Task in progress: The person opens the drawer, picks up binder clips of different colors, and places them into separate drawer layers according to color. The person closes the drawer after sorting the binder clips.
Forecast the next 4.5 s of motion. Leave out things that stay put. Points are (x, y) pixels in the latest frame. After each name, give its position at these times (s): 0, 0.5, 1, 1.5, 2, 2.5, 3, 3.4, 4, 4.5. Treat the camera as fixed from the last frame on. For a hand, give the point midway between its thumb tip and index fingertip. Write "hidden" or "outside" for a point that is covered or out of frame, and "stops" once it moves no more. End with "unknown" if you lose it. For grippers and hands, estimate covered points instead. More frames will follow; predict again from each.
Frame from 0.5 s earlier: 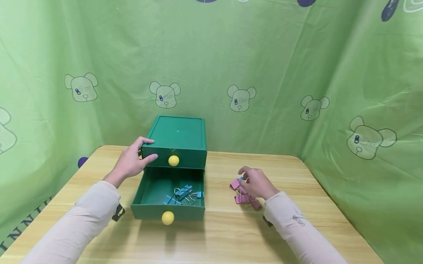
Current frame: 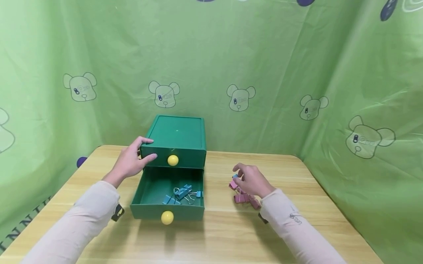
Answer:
small blue binder clip: (235, 177) (231, 174) (227, 172) (222, 170) (218, 170) (211, 170) (203, 171) (197, 172) (192, 174) (195, 188)
left hand: (165, 147) (165, 147) (165, 147) (165, 147) (165, 147) (165, 147) (165, 147) (165, 147) (162, 145) (150, 161)
right hand: (243, 175) (239, 172) (235, 170) (230, 169) (225, 168) (219, 169) (211, 170) (205, 171) (201, 173) (214, 167)

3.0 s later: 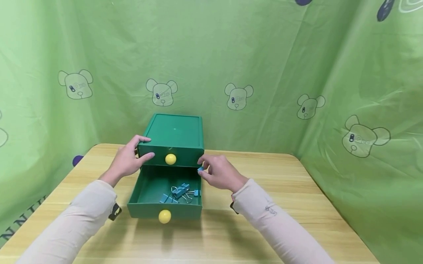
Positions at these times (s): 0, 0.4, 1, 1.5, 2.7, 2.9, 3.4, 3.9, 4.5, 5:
small blue binder clip: (201, 169) (194, 171) (190, 173) (193, 187) (193, 184) (193, 183) (193, 178) hidden hidden hidden
green drawer with yellow knob: (167, 197) (167, 197) (167, 197) (167, 197) (167, 195) (166, 193) (167, 190) (168, 184) (170, 178) (171, 176)
left hand: (163, 146) (163, 146) (160, 144) (148, 160) (150, 182) (151, 180) (151, 177) (152, 173) (154, 170) (153, 169)
right hand: (209, 169) (203, 169) (198, 172) (212, 165) (211, 180) (211, 179) (212, 174) (211, 169) (212, 166) (211, 164)

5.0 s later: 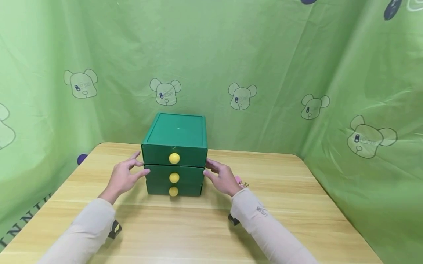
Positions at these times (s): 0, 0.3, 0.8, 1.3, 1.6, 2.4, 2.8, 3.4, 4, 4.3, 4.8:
left hand: (157, 168) (157, 169) (157, 168) (157, 167) (159, 160) (161, 149) (165, 153) stops
right hand: (214, 164) (214, 164) (214, 164) (215, 167) (216, 173) (193, 189) (189, 192) (186, 195) (185, 196) (185, 198) (185, 205)

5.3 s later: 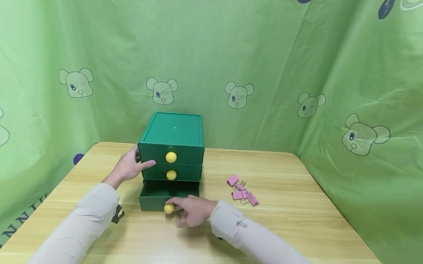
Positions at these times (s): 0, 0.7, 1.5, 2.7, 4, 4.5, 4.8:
green drawer with yellow knob: (170, 197) (169, 202) (168, 206) stops
right hand: (182, 213) (181, 224) (181, 234) (180, 238) (213, 199) (243, 185) (256, 189)

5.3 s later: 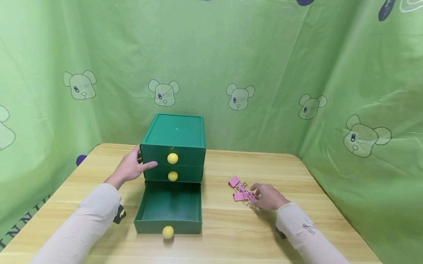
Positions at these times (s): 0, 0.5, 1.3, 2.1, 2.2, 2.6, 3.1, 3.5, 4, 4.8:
bunch of pink binder clips: (253, 199) (254, 200) (253, 199) (250, 197) (249, 196) (246, 193) (242, 190) (238, 190) (233, 189) (227, 188)
right hand: (260, 197) (263, 202) (261, 202) (257, 198) (257, 197) (254, 195) (249, 193) (245, 192) (240, 192) (234, 191)

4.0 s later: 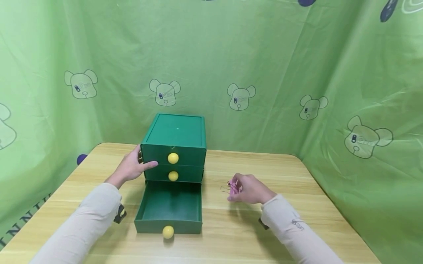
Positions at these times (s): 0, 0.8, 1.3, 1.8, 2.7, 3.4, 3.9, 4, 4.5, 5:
bunch of pink binder clips: (233, 189) (228, 188) (223, 188) (218, 188) (210, 189) (201, 190) (196, 191) (195, 191) (193, 194) (193, 196)
right hand: (240, 192) (234, 192) (230, 191) (226, 191) (217, 192) (208, 192) (203, 194) (203, 194) (202, 197) (201, 199)

